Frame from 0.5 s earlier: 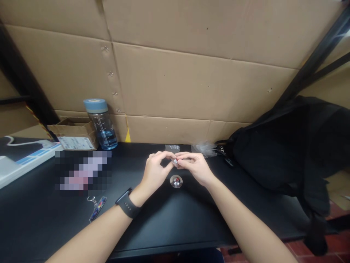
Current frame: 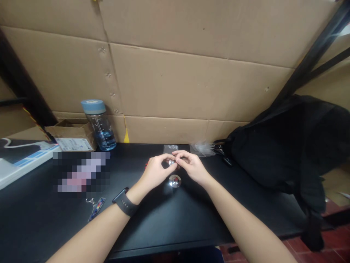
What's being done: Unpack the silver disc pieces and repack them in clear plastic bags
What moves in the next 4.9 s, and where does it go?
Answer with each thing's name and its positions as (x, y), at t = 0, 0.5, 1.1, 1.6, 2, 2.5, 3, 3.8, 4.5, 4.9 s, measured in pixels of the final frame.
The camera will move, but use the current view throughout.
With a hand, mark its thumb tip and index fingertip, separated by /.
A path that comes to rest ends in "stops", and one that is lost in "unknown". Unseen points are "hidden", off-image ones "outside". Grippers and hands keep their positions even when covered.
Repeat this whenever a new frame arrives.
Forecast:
silver disc: (172, 162) (176, 169) (167, 157) (174, 158) (173, 159) (174, 161) (187, 153) (186, 158) (181, 175) (181, 173)
silver disc: (174, 181) (174, 181) (173, 185) (177, 158) (176, 160) (176, 161) (188, 154) (186, 160) (181, 177) (180, 175)
clear plastic bag: (171, 148) (171, 148) (171, 148) (171, 148) (171, 148) (171, 148) (171, 148) (172, 164) (171, 168) (172, 168)
small red plastic pin: hidden hidden (164, 154) (170, 155) (170, 155) (171, 159) hidden hidden hidden hidden
small red plastic pin: (175, 180) (175, 180) (174, 180) (181, 155) (180, 158) (180, 161) (186, 148) (184, 153) hidden hidden
left hand: (177, 163)/(178, 160) (178, 166)/(179, 165) (164, 154)/(165, 157) (172, 158)/(173, 158) (173, 157)/(172, 158) (173, 160)/(174, 160) (165, 157)/(166, 146) (173, 183)/(179, 174) (169, 194)/(182, 186) (171, 195)/(182, 185)
right hand: (177, 160)/(176, 163) (177, 161)/(176, 164) (175, 183)/(174, 184) (180, 157)/(179, 157) (177, 160)/(175, 149) (176, 168)/(173, 155) (186, 156)/(190, 150) (185, 164)/(187, 156) (183, 185)/(182, 174) (188, 182)/(180, 173)

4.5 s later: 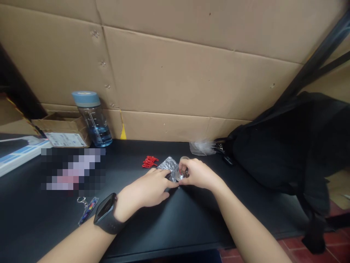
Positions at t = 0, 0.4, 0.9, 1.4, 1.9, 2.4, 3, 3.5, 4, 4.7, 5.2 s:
silver disc: (180, 174) (181, 173) (177, 171) (175, 172) (178, 170) (176, 170) (175, 166) (175, 172) (178, 174) (176, 158) (140, 144)
clear plastic bag: (170, 167) (171, 167) (171, 170) (173, 171) (177, 177) (174, 172) (174, 164) (174, 169) (176, 172) (176, 158) (140, 145)
left hand: (168, 194)/(181, 186) (169, 195)/(181, 185) (167, 199)/(181, 188) (165, 186)/(172, 190) (168, 172)/(169, 171) (169, 166)/(169, 169) (166, 164)/(166, 169) (167, 164)/(163, 167) (171, 172)/(175, 166) (169, 158)/(166, 146) (137, 145)/(129, 139)
right hand: (182, 184)/(181, 173) (187, 181)/(180, 172) (178, 175)/(176, 166) (175, 177)/(172, 157) (190, 180)/(182, 169) (179, 171)/(179, 168) (180, 165)/(182, 167) (180, 168)/(178, 160) (177, 175)/(175, 171) (177, 162)/(177, 161) (182, 158)/(180, 155)

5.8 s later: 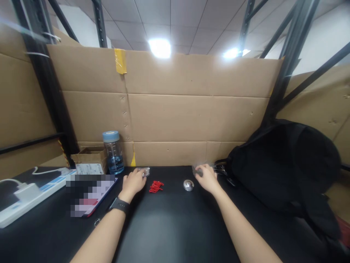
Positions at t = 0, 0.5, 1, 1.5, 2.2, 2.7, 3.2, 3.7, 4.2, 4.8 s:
clear plastic bag: hidden (201, 170) (183, 183) (174, 196) stops
silver disc: (188, 185) (188, 185) (188, 185) (188, 184) (188, 184) (188, 183) (175, 179) (174, 179) (176, 183) (175, 189)
small red plastic pin: hidden hidden hidden hidden (167, 179) (169, 179) (172, 180) (172, 179) (175, 180) (176, 185)
left hand: (145, 176)/(146, 172) (148, 174)/(150, 169) (157, 179)/(160, 177) (161, 187)/(162, 189) (167, 179)/(166, 180) (169, 178)/(170, 178) (172, 178)/(173, 179) (172, 179)/(174, 179) (174, 180)/(175, 181) (178, 191)/(179, 184)
right hand: (198, 175)/(196, 171) (210, 171)/(208, 169) (186, 177)/(185, 178) (188, 188)/(185, 179) (189, 187)/(185, 182) (189, 189)/(185, 182) (175, 187)/(175, 174) (173, 187)/(177, 179) (178, 179)/(176, 185) (181, 182)/(180, 185)

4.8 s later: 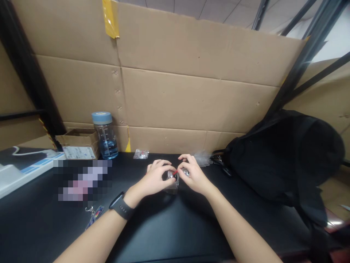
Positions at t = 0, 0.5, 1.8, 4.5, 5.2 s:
silver disc: (173, 177) (189, 193) (188, 193) hidden (177, 167)
silver disc: (186, 172) (186, 172) (178, 163) (169, 166) (175, 167)
small red plastic pin: (174, 173) (191, 188) (188, 192) hidden (181, 165)
left hand: (175, 180)/(177, 172) (149, 175)/(152, 171) (169, 165)/(170, 166) (169, 164)/(166, 166) (173, 165)/(172, 168)
right hand: (179, 170)/(178, 173) (193, 186)/(192, 188) (178, 171)/(178, 157) (189, 190)/(188, 193) (179, 166)/(179, 168)

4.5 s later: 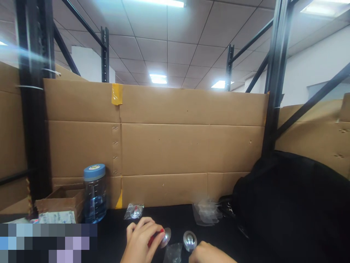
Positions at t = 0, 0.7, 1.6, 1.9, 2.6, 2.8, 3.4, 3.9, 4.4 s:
clear plastic bag: (173, 254) (173, 254) (174, 260) (170, 245) (171, 243) (172, 242) (169, 241) (171, 251) (171, 253)
silver disc: hidden (175, 240) (187, 227) (187, 232) (182, 238) (183, 240) (190, 254) outside outside
silver disc: (165, 237) (172, 238) (185, 226) (185, 232) (180, 238) (181, 241) (188, 258) outside hidden
small red plastic pin: hidden (180, 237) (193, 225) (191, 232) hidden hidden hidden hidden hidden
small red plastic pin: (162, 231) (166, 234) (180, 225) (179, 232) (177, 245) (178, 246) hidden hidden hidden
left hand: (165, 231)/(162, 234) (171, 235)/(170, 239) outside/(177, 236) (161, 248)/(167, 222) (164, 259)/(167, 262) (165, 258)/outside outside outside outside
right hand: outside (177, 240)/(177, 240) (184, 238)/(181, 217) (184, 245)/(179, 223) (184, 255)/(179, 228) (184, 253)/(179, 229) outside/(187, 255) outside outside

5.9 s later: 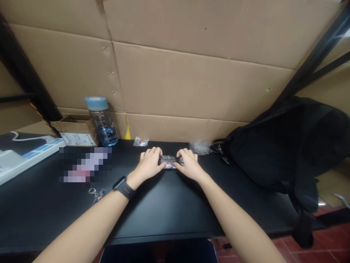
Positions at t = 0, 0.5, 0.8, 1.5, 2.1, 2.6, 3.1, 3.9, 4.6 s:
clear plastic bag: (169, 162) (170, 167) (169, 162) (171, 155) (156, 142) (157, 143) (155, 141) stops
silver disc: (169, 163) (170, 167) (169, 162) (171, 154) (156, 141) stops
silver disc: hidden hidden hidden hidden (184, 160) (185, 160) (185, 159) (182, 156) (178, 151)
small red plastic pin: hidden hidden hidden hidden hidden hidden hidden (156, 158) (169, 152)
left hand: (165, 162)/(162, 158) (164, 169)/(169, 164) (163, 162)/(169, 159) (166, 157)/(165, 148) (151, 141)/(151, 135) (149, 147)/(160, 146) (153, 155)/(156, 155) (159, 159)/(159, 160) (167, 153)/(168, 150)
right hand: (176, 163)/(176, 160) (170, 176)/(170, 166) (173, 166)/(173, 164) (176, 157)/(175, 158) (185, 152)/(184, 151) (185, 164)/(183, 158) (186, 165)/(182, 156) (184, 162)/(181, 153) (180, 159)/(179, 148)

